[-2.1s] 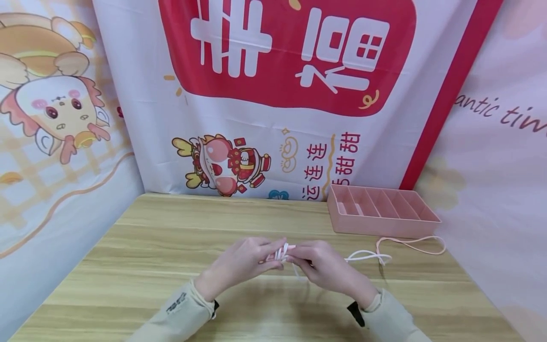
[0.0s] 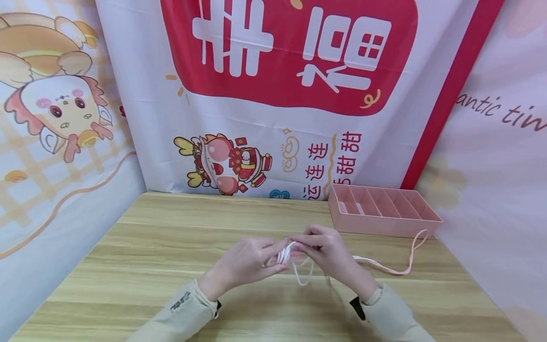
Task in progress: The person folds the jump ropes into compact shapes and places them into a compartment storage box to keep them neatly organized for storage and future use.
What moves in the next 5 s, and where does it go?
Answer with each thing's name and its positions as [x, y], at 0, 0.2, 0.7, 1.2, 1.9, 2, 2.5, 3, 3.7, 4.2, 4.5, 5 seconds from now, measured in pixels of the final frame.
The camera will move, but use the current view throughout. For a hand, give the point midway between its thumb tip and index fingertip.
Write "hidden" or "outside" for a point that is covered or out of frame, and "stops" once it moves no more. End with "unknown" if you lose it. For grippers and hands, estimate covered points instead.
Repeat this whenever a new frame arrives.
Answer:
pink and white jump rope: [285, 255] [287, 254] [291, 259] [294, 262] [294, 260] [293, 259] [277, 227] [271, 223] [276, 241] [283, 253] stops
left hand: [284, 254] [285, 255] [287, 260] [292, 263] [294, 261] [293, 258] [276, 228] [270, 223] [277, 240] [284, 254] [284, 252] [285, 257]
right hand: [288, 243] [290, 243] [293, 246] [293, 247] [298, 247] [298, 248] [298, 244] [281, 253] [290, 257] [286, 258] stops

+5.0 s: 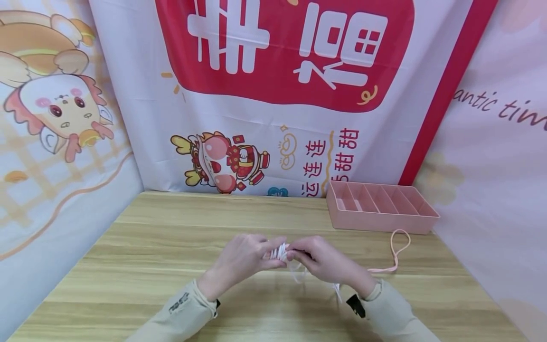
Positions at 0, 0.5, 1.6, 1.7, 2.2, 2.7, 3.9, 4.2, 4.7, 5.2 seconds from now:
pink and white jump rope: [281, 253] [281, 257] [283, 255] [283, 255] [285, 256] [280, 244] [268, 221] [271, 227] [275, 239] [278, 246]
left hand: [282, 254] [282, 258] [283, 257] [284, 256] [287, 257] [283, 245] [271, 219] [274, 227] [277, 238] [282, 251]
right hand: [284, 257] [286, 257] [289, 239] [290, 239] [293, 236] [302, 243] [279, 255] [281, 259] [287, 262] [279, 267]

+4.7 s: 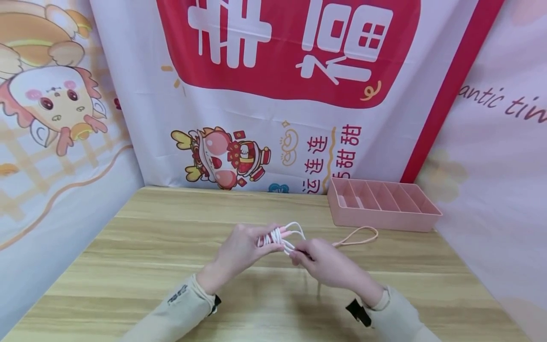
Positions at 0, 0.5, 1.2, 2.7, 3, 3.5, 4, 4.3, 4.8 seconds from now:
pink and white jump rope: [275, 237] [278, 244] [282, 252] [286, 259] [286, 257] [281, 264] [286, 264] stops
left hand: [278, 235] [283, 248] [282, 253] [291, 258] [289, 256] [287, 266] stops

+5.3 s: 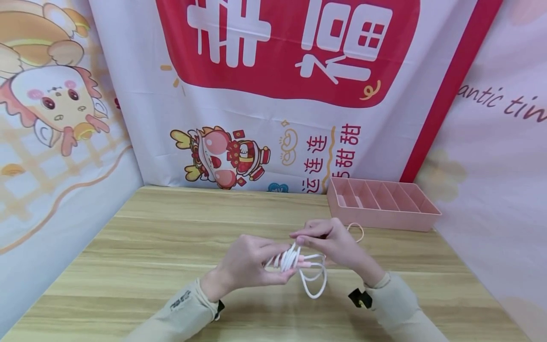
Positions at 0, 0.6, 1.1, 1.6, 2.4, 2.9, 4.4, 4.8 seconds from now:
pink and white jump rope: [291, 258] [287, 250] [268, 217] [272, 225] [281, 245] [284, 249] [284, 261] [285, 255]
left hand: [289, 262] [287, 249] [270, 216] [273, 222] [283, 246] [286, 251] [284, 261] [285, 257]
right hand: [292, 239] [291, 233] [281, 240] [275, 252] [288, 260] [290, 257] [295, 254] [294, 243]

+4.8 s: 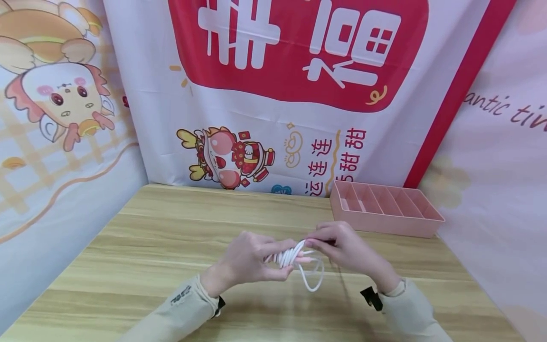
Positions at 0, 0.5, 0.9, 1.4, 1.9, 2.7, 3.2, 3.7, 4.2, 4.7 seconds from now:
pink and white jump rope: [290, 256] [292, 261] [290, 249] [277, 225] [277, 227] [287, 252] [285, 255] [291, 254] [292, 255] [293, 260]
left hand: [290, 258] [294, 259] [292, 247] [282, 223] [282, 222] [291, 252] [289, 253] [291, 254] [294, 251] [296, 258]
right hand: [299, 245] [303, 245] [311, 241] [293, 244] [284, 261] [295, 257] [291, 255] [300, 241] [301, 242] [300, 247]

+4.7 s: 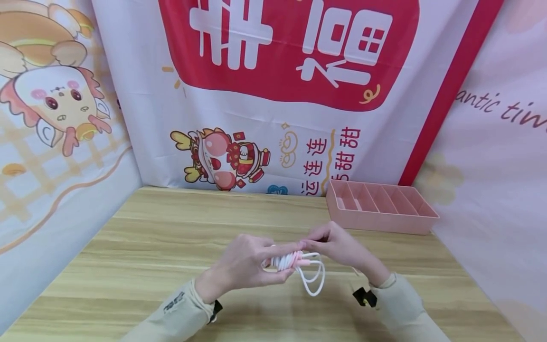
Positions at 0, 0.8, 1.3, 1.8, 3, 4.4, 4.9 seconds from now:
pink and white jump rope: [289, 260] [271, 230] [266, 225] [276, 247] [283, 260] [286, 255] [288, 255]
left hand: [292, 259] [276, 229] [268, 222] [279, 248] [288, 260] [289, 254] [291, 254]
right hand: [296, 247] [285, 250] [279, 262] [291, 264] [292, 253] [295, 239] [295, 239]

